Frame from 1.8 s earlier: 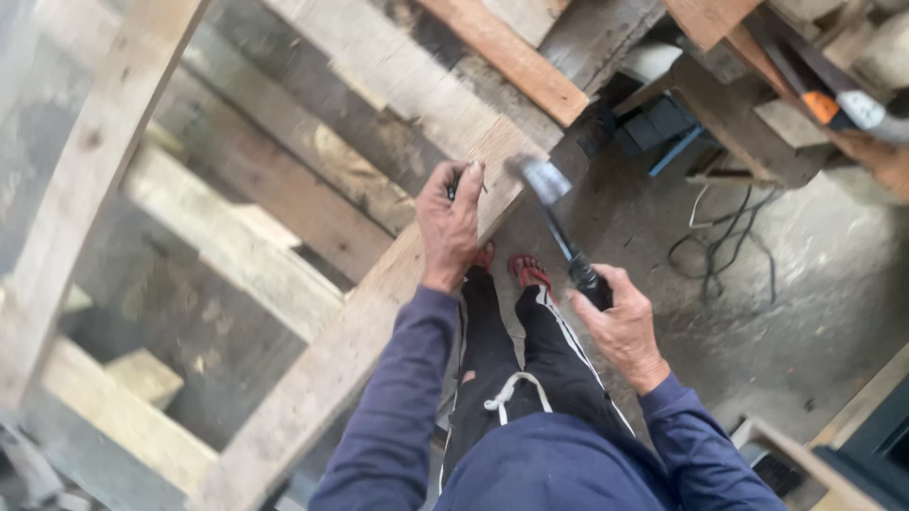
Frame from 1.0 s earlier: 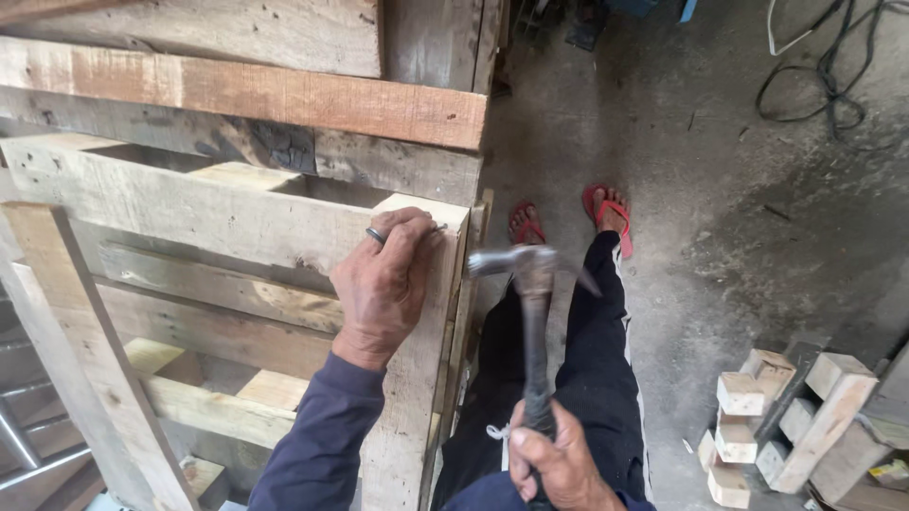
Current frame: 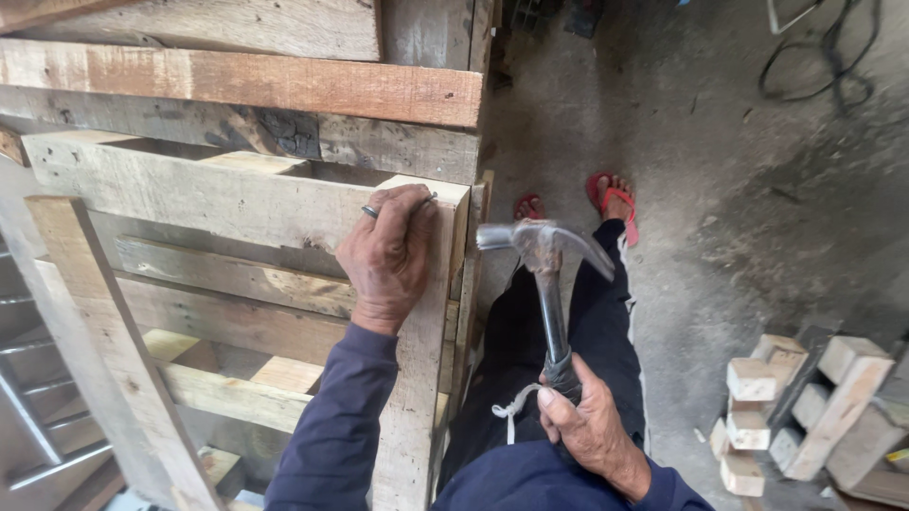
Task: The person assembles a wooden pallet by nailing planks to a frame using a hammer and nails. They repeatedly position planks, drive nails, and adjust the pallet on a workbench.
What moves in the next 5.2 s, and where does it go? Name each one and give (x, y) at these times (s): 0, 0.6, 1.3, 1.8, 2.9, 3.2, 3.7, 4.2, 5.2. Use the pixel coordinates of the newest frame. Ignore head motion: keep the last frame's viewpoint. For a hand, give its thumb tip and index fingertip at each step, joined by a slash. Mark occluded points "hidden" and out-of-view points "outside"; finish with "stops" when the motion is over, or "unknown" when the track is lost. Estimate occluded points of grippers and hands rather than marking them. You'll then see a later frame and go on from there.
claw hammer with black grip: (552, 319) (528, 307) (553, 323) (527, 309) (545, 267) (501, 325) (490, 394) outside outside
bunch of nails: hidden hidden hidden (345, 273) (325, 273) (319, 304) (383, 496) hidden hidden
single nail: (429, 199) (400, 230) (406, 258) hidden hidden hidden hidden hidden hidden
left hand: (427, 200)/(423, 194) (410, 238)/(403, 229) (414, 255)/(408, 246) (338, 260)/(346, 244) (318, 262)/(314, 255) (302, 294)/(306, 276) outside/(346, 485) outside outside
right hand: (539, 390)/(543, 389) (548, 378)/(561, 354) (543, 397)/(573, 389) (542, 372)/(567, 362) (564, 337)/(593, 337) (526, 423)/(547, 380) (553, 430)/(575, 410) outside outside

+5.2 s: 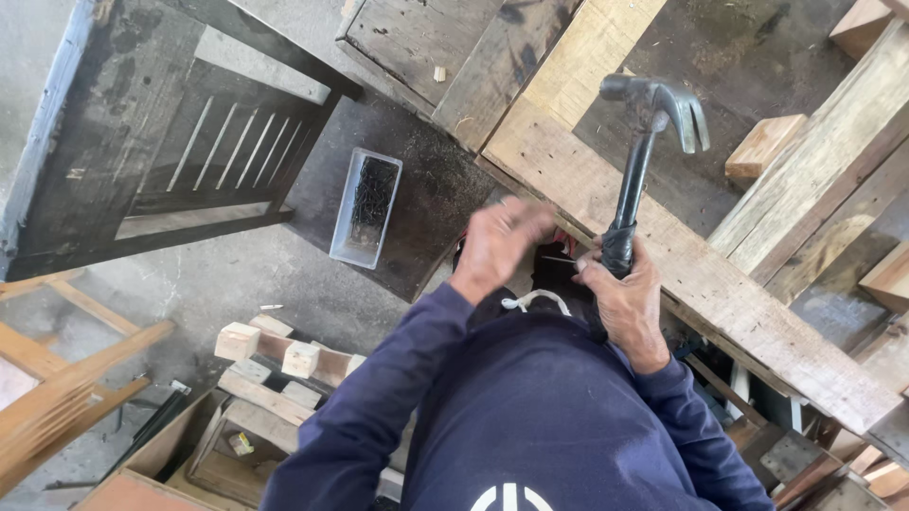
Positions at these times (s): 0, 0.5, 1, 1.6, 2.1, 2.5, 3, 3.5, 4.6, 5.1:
claw hammer with black grip: (633, 177) (614, 200) (586, 233) (579, 216) (602, 209) (609, 214) (604, 203) (600, 194) (682, 160) (651, 161)
single nail: (560, 260) (502, 124) (501, 124) (509, 134) stops
left hand: (550, 219)/(553, 208) (513, 134)/(512, 126) (508, 128)/(504, 120) (509, 137)/(506, 127) (478, 120)/(480, 118) (495, 140)/(480, 117) (498, 140)/(491, 140) stops
right hand: (583, 264)/(596, 243) (585, 268)/(598, 262) (576, 277)/(571, 287) (556, 259)/(557, 266) (594, 256)/(586, 273) (614, 251)/(589, 270) (625, 207)/(588, 225) (618, 221)/(586, 244) (701, 147)/(665, 179) (671, 149)/(649, 182)

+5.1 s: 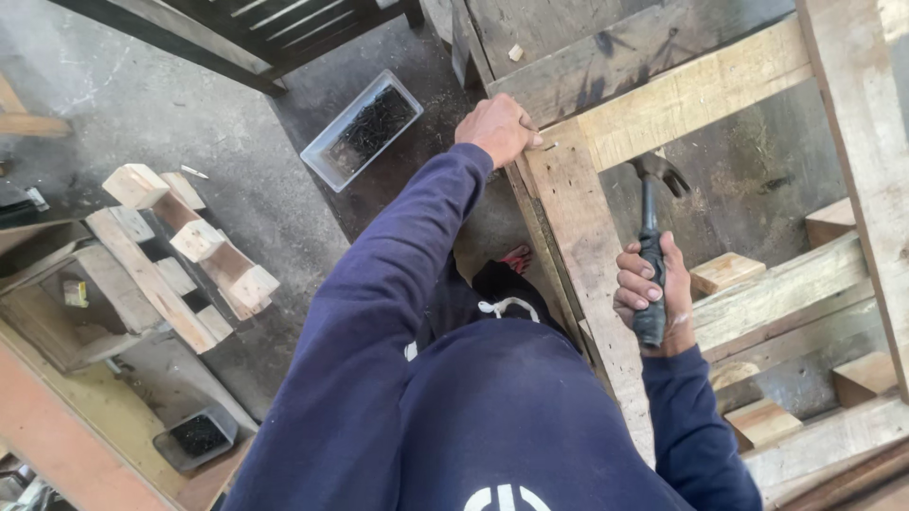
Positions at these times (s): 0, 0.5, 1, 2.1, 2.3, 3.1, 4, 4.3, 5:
claw hammer with black grip: (649, 234) (641, 244) (632, 237) (815, 393) (572, 233) (638, 303) (595, 485) outside outside
left hand: (538, 141)/(533, 134) (536, 144)/(532, 133) (535, 139)/(531, 135) (518, 147)/(527, 132) (496, 160)/(523, 138) (473, 172)/(475, 196) (629, 260)/(624, 262) (656, 235)/(647, 230) (648, 247)/(650, 232)
right hand: (669, 234)/(638, 250) (610, 287)/(606, 296) (590, 281)/(580, 285) (761, 396)/(708, 305) (569, 275)/(561, 290) (594, 333)/(581, 331) (568, 487)/(553, 485) outside outside

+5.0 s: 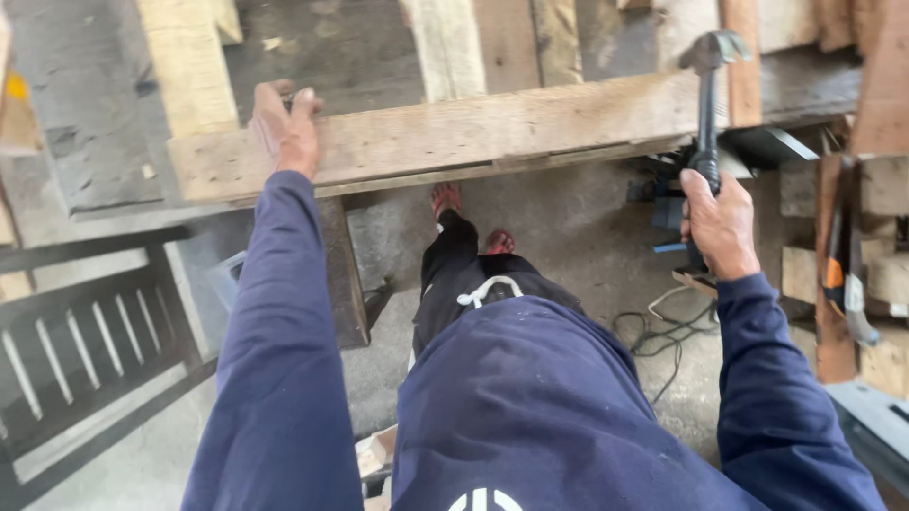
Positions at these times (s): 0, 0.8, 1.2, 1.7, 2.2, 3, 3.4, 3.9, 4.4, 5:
claw hammer with black grip: (707, 128) (577, 115) (550, 50) (554, 71) (593, 54) (566, 173) (547, 169) (513, 181) (416, 240) (441, 247)
bunch of nails: hidden hidden hidden hidden hidden (437, 172) (440, 157) (403, 79) (448, 90) (452, 97)
left hand: (306, 86)/(291, 81) (428, 33)/(410, 62) (433, 39)/(419, 71) (437, 48)/(424, 78) (390, 11)/(395, 36) (432, 149)/(433, 144) (433, 134)/(433, 135) (429, 74)/(426, 85) (475, 94)/(463, 88) (479, 100)/(468, 94)
right hand: (684, 169)/(688, 185) (581, 163)/(566, 180) (572, 41)/(569, 95) (568, 61)/(575, 106) (603, 80)/(601, 107) (558, 245)/(561, 238) (541, 240)/(548, 237) (491, 240)/(505, 244) (441, 295)/(457, 268) (462, 299)/(477, 275)

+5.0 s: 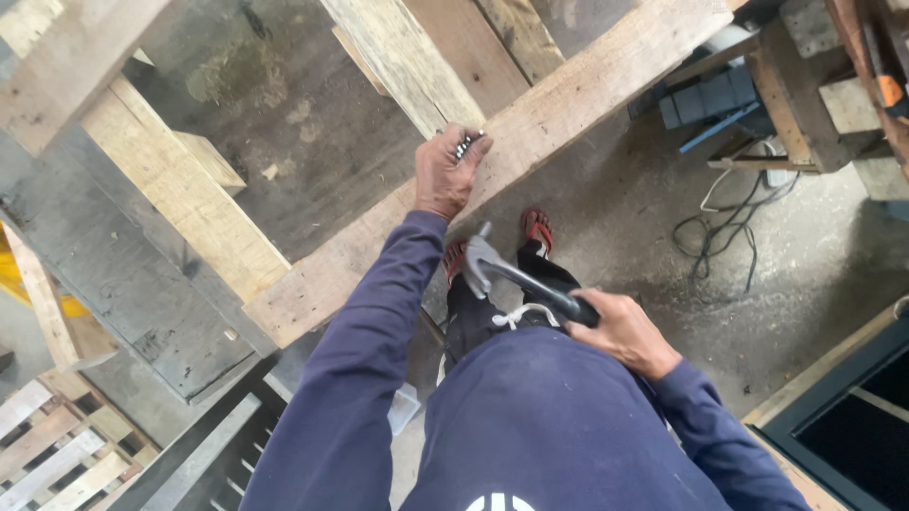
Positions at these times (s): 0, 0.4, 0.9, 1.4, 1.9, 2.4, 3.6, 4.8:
claw hammer with black grip: (528, 285) (569, 213) (574, 218) (569, 209) (571, 216) (573, 222) outside outside
bunch of nails: (464, 145) (482, 155) (488, 164) (424, 140) (410, 132) (417, 137) hidden hidden
pale plank with dark knot and yellowish end: (78, 64) (78, 64) (78, 64) (78, 64) (78, 64) (78, 64) (78, 64) outside
single nail: (479, 135) (501, 143) (505, 155) (505, 157) hidden hidden hidden hidden
left hand: (491, 135)/(478, 134) (511, 149)/(503, 145) (512, 159)/(507, 152) (433, 116)/(428, 109) (421, 118)/(413, 106) (427, 119)/(423, 117) outside outside
right hand: (567, 319)/(566, 288) (573, 257)/(575, 269) (582, 259)/(584, 274) (589, 244)/(585, 263) (571, 250)/(575, 267) (568, 255)/(572, 262) outside outside

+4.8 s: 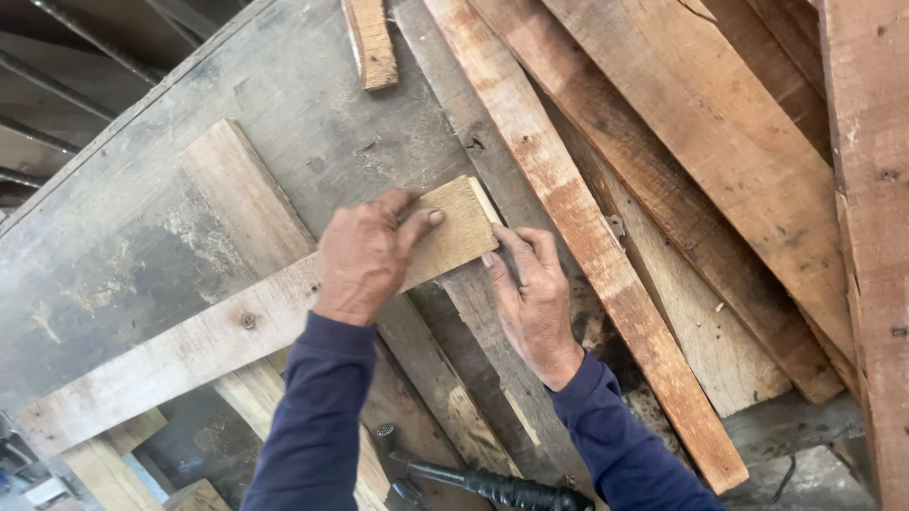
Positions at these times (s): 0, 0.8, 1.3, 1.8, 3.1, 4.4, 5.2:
claw hammer with black grip: (476, 481) (476, 481) (476, 481) (476, 481) (476, 481) (477, 465) (538, 411)
bunch of nails: hidden hidden hidden hidden (415, 191) (329, 500) (432, 354)
pale plank with dark knot and yellowish end: (270, 309) (261, 315) (321, 261) (314, 271) (268, 305) (254, 300) (254, 300)
left hand: (438, 216)/(418, 200) (442, 213)/(423, 201) (206, 386)/(216, 383) (236, 358)/(260, 375) (464, 178)/(440, 153) (311, 480)/(319, 468) (418, 338)/(426, 329)

